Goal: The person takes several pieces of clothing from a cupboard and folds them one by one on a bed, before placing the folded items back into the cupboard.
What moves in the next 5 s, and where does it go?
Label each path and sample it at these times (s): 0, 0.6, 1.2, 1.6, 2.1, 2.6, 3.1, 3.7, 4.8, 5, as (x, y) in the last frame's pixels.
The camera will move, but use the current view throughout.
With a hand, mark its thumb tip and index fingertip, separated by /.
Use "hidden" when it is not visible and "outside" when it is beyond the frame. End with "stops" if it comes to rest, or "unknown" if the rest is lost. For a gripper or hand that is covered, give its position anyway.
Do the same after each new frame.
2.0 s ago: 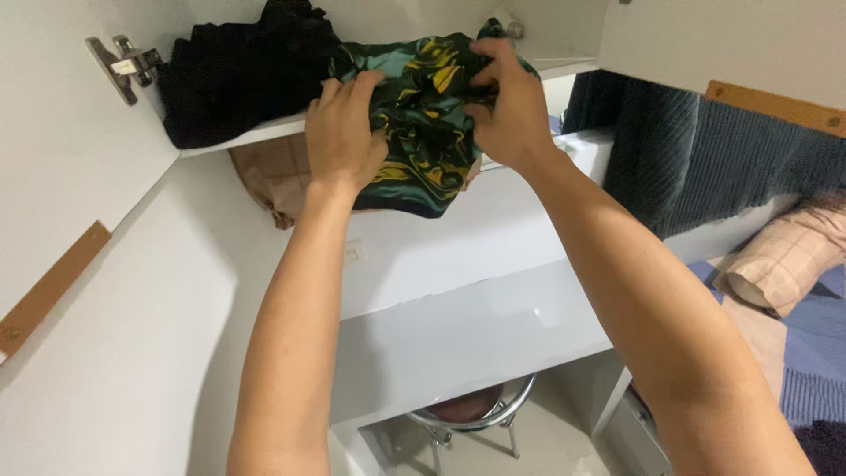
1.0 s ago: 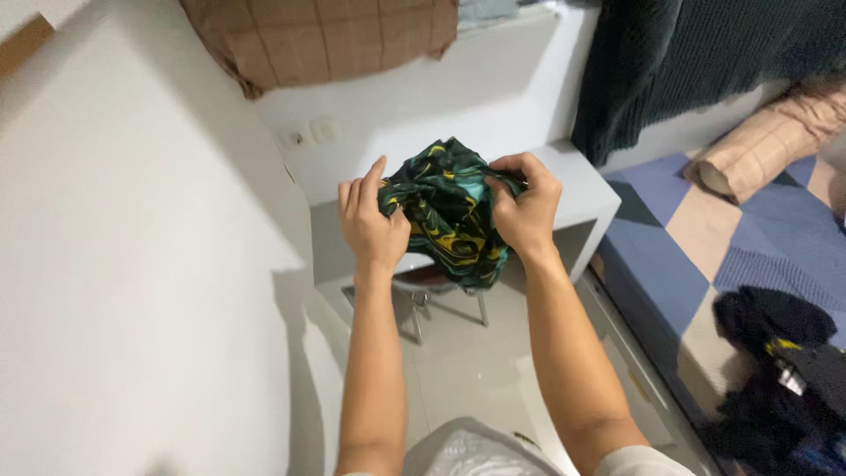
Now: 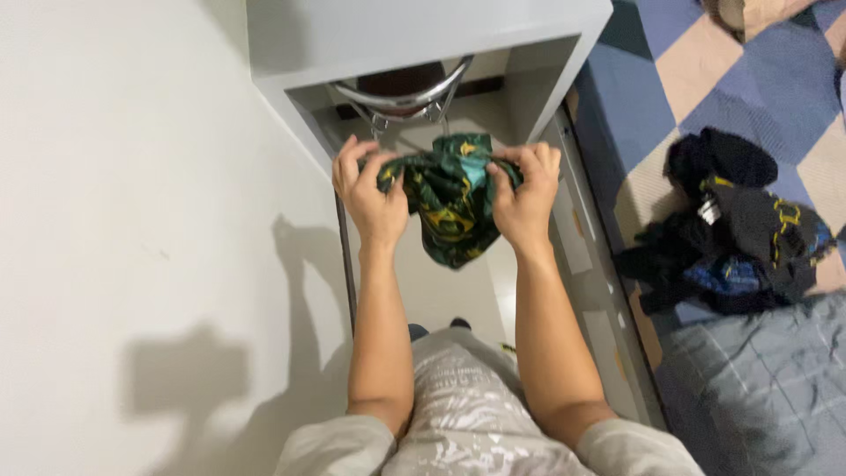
green and yellow patterned garment: (449, 196) (450, 284) (488, 351) (542, 373) (636, 413) (688, 416) (742, 390) (777, 342) (797, 280) (765, 271)
left hand: (403, 172)/(396, 161) (392, 337)/(389, 335) (432, 465)/(428, 470) outside outside outside outside outside outside outside
right hand: (492, 164)/(498, 156) (502, 341)/(504, 341) outside outside outside outside outside outside outside outside

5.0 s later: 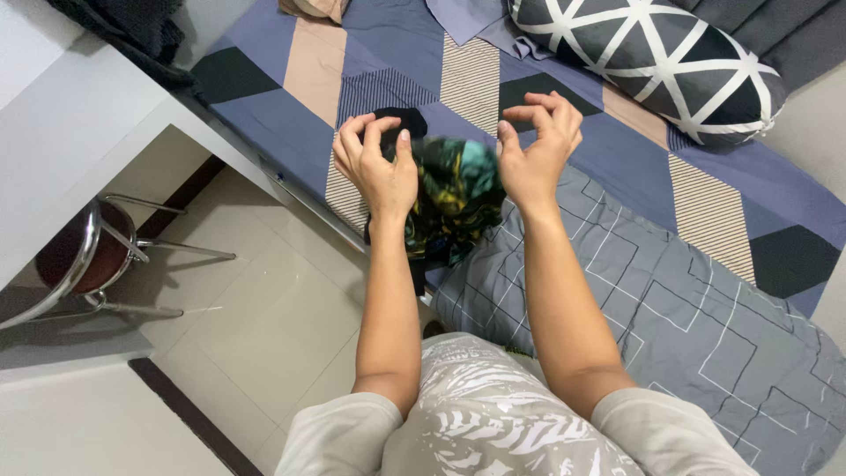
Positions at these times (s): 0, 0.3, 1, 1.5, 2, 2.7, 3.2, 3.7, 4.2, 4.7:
left hand: (407, 137)/(398, 125) (419, 139)/(408, 127) (413, 259)/(381, 226) (368, 384)/(321, 364) outside outside outside outside outside outside
right hand: (499, 128)/(508, 121) (488, 130)/(495, 121) (442, 248)/(444, 203) (392, 361)/(385, 311) (247, 442)/(226, 388) outside outside outside outside outside

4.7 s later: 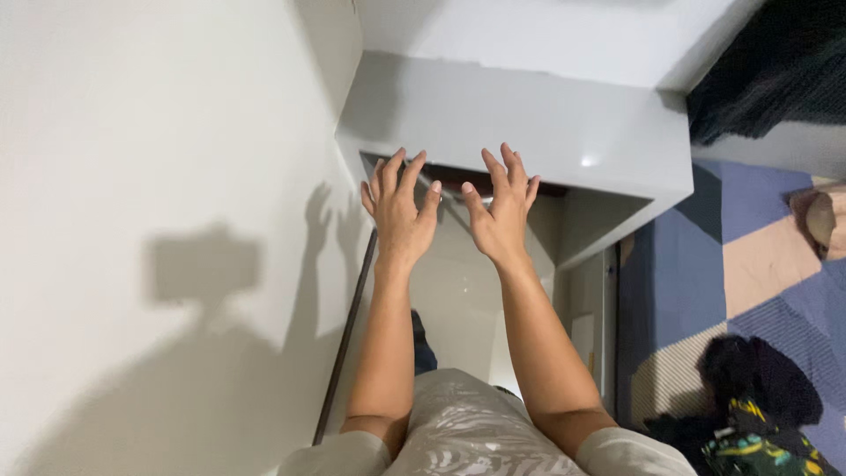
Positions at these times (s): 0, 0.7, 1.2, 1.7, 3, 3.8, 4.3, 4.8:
left hand: (439, 186)/(424, 157) outside outside outside outside outside outside outside
right hand: (463, 186)/(485, 153) outside outside outside outside outside outside outside

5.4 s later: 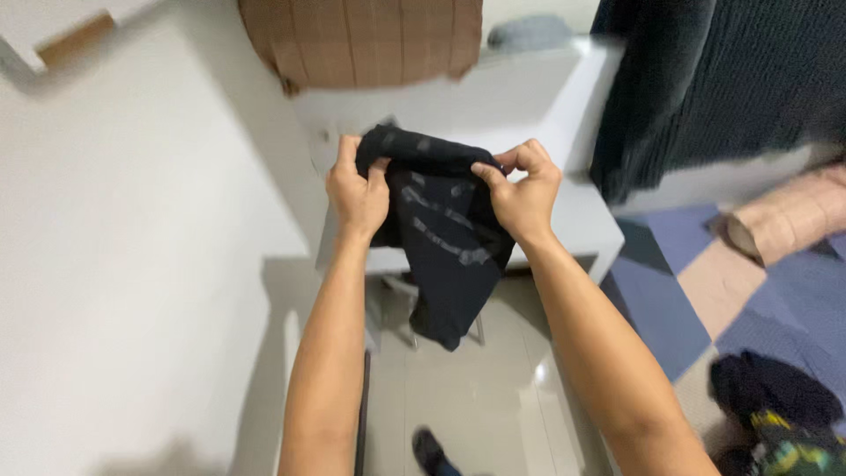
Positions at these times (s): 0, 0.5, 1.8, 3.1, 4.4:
black garment with gray lettering: (443, 218) (476, 302) outside outside outside
left hand: (385, 150)/(370, 144) (429, 259)/(406, 262) (434, 470)/(427, 466) outside outside
right hand: (479, 166)/(499, 170) (525, 257)/(541, 260) outside/(469, 470) outside outside

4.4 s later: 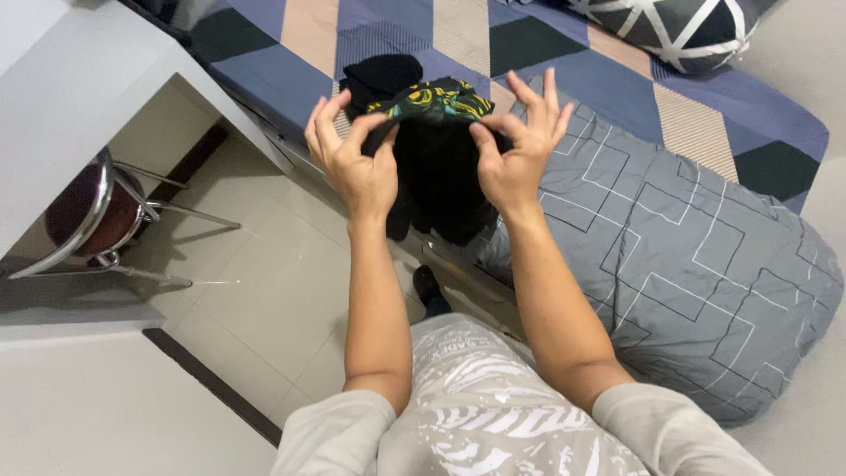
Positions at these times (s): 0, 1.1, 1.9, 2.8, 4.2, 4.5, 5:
black garment with gray lettering: (439, 175) (434, 100) (404, 65) stops
left hand: (396, 126)/(386, 121) (400, 24)/(391, 6) (410, 49)/(387, 13) (282, 230)/(244, 212) outside outside outside
right hand: (473, 127)/(479, 132) (476, 11)/(473, 0) (435, 47)/(445, 3) (296, 219)/(278, 177) outside outside outside

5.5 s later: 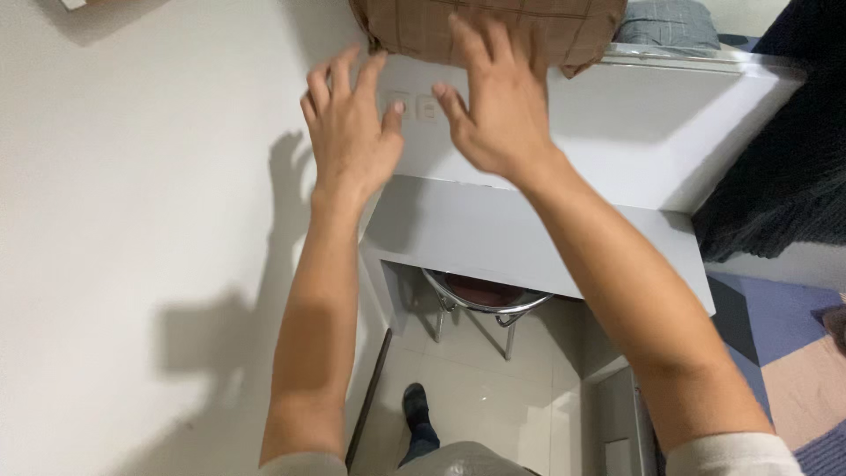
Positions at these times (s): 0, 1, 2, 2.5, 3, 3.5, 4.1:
black garment with white line print: hidden outside outside outside outside (359, 49) (383, 393)
left hand: (396, 110)/(380, 60) outside outside outside (350, 25)/(346, 32) (358, 101)/(351, 94) (365, 259)/(371, 253)
right hand: (440, 90)/(458, 18) outside outside outside (418, 33)/(422, 12) (429, 97)/(433, 82) (433, 268)/(449, 236)

